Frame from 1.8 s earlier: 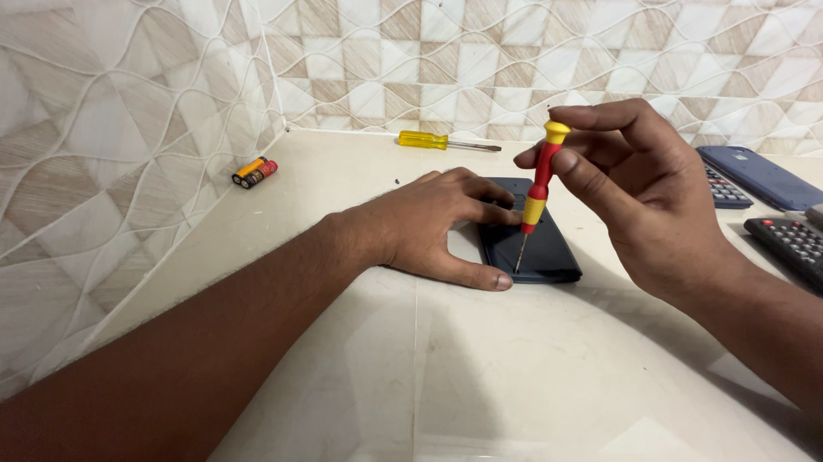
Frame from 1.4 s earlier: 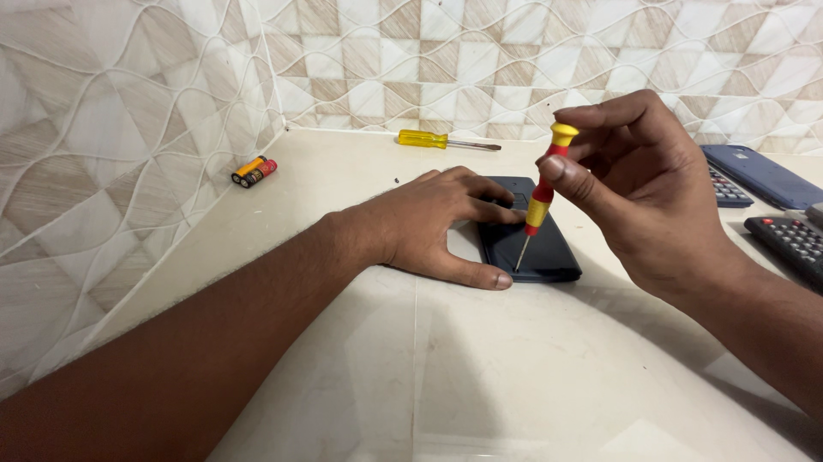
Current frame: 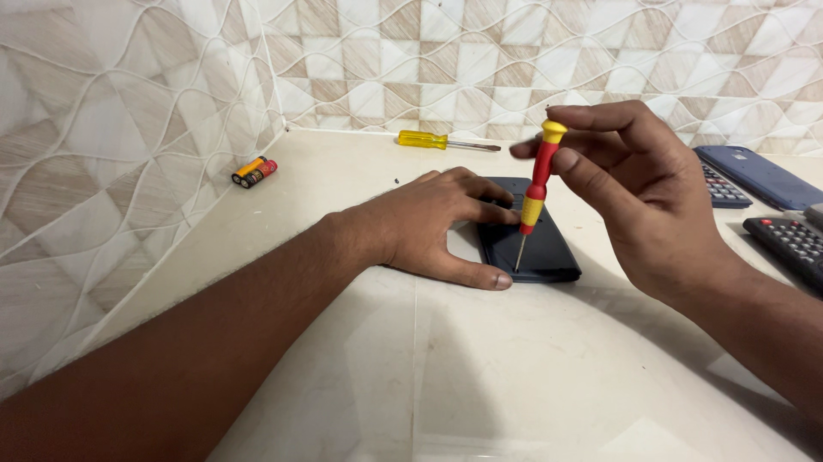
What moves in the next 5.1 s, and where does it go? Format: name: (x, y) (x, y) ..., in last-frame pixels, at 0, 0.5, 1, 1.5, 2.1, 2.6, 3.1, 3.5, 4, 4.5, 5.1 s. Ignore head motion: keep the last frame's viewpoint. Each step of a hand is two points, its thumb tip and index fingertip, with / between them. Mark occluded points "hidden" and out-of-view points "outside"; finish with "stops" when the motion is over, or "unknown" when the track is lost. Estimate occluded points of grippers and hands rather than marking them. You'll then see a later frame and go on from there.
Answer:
right hand: (566, 163)/(553, 127) (556, 172)/(560, 131) (552, 176)/(561, 133) (561, 169)/(554, 130) (553, 178)/(566, 137) (563, 167)/(556, 129) (550, 177)/(568, 133) (566, 161)/(556, 133) (558, 170)/(559, 134) (560, 167)/(564, 131) (560, 170)/(567, 134)

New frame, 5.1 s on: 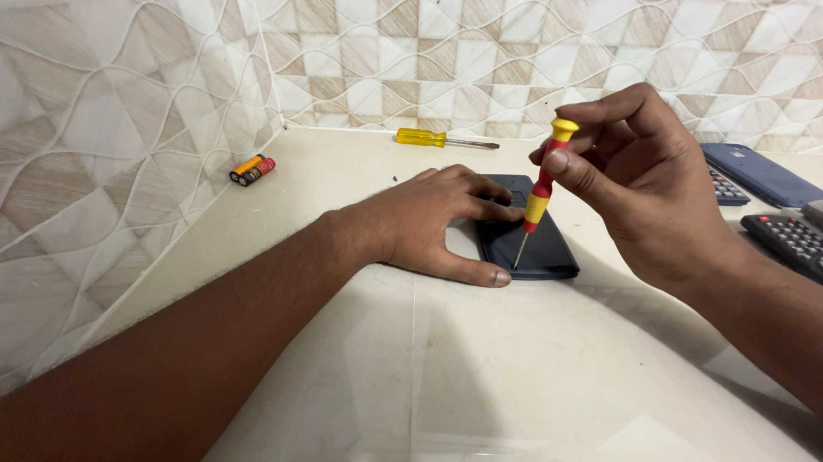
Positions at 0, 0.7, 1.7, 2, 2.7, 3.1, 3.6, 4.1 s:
left hand: (495, 292)/(513, 220) (493, 292)/(508, 220) (491, 264)/(513, 221) stops

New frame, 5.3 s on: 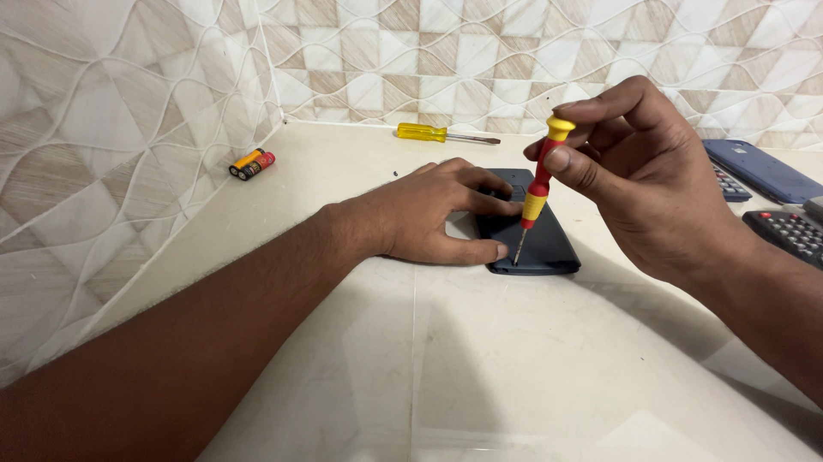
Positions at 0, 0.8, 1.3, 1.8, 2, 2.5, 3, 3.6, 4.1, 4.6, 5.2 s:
right hand: (557, 163)/(564, 128) (567, 152)/(561, 123) (560, 158)/(570, 127) (562, 157)/(570, 129) (576, 149)/(564, 123) (563, 159)/(559, 124) (556, 162)/(557, 126) (569, 150)/(571, 113) stops

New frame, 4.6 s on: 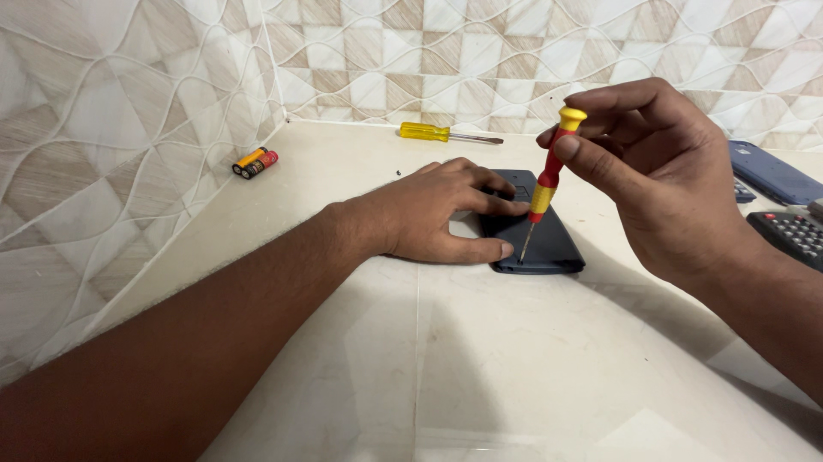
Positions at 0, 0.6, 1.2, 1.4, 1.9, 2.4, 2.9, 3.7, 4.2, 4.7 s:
right hand: (571, 154)/(574, 117) (569, 155)/(575, 118) (572, 153)/(577, 116) (569, 154)/(575, 117) (568, 155)/(573, 118) (561, 166)/(563, 127) (556, 167)/(565, 131) (556, 159)/(572, 123) (564, 152)/(576, 112) (563, 156)/(575, 116)

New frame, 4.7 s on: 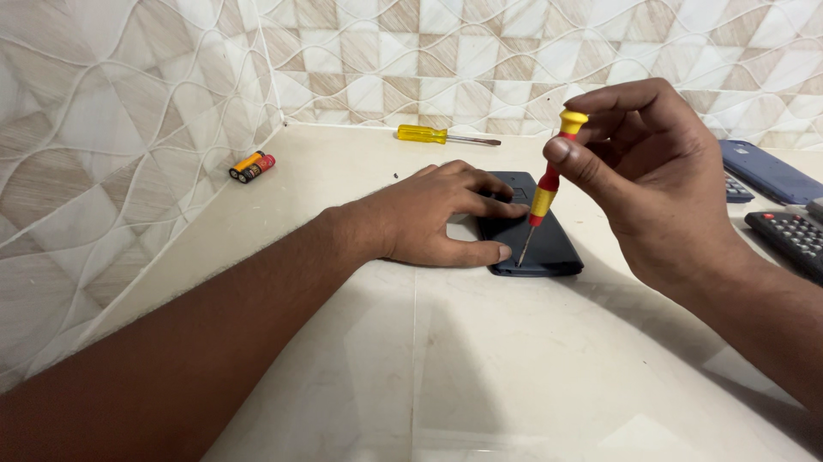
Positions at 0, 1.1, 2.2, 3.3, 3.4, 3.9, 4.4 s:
right hand: (558, 159)/(570, 119) (544, 171)/(552, 118) (553, 162)/(554, 117) (562, 153)/(552, 110) (561, 157)/(557, 116) (563, 147)/(557, 113) (551, 162)/(557, 118)

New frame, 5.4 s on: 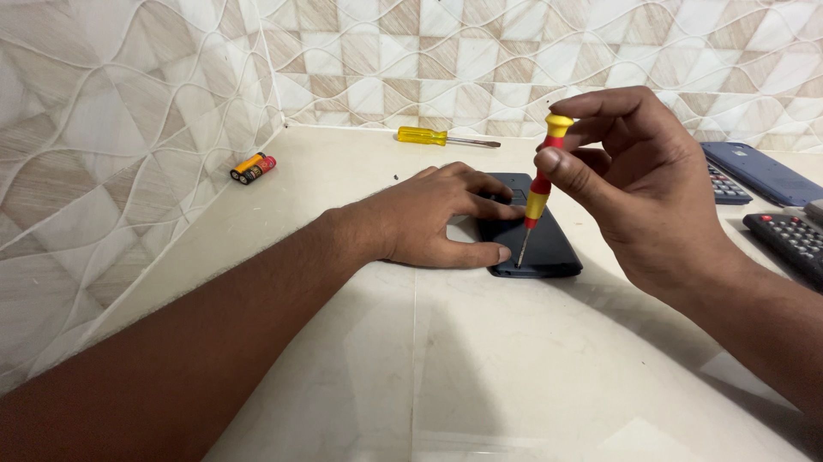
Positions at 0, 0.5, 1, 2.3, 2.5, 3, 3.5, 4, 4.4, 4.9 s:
right hand: (551, 166)/(556, 126) (567, 154)/(559, 117) (555, 163)/(558, 124) (572, 159)/(559, 116) (566, 158)/(559, 116) (554, 163)/(564, 118) stops

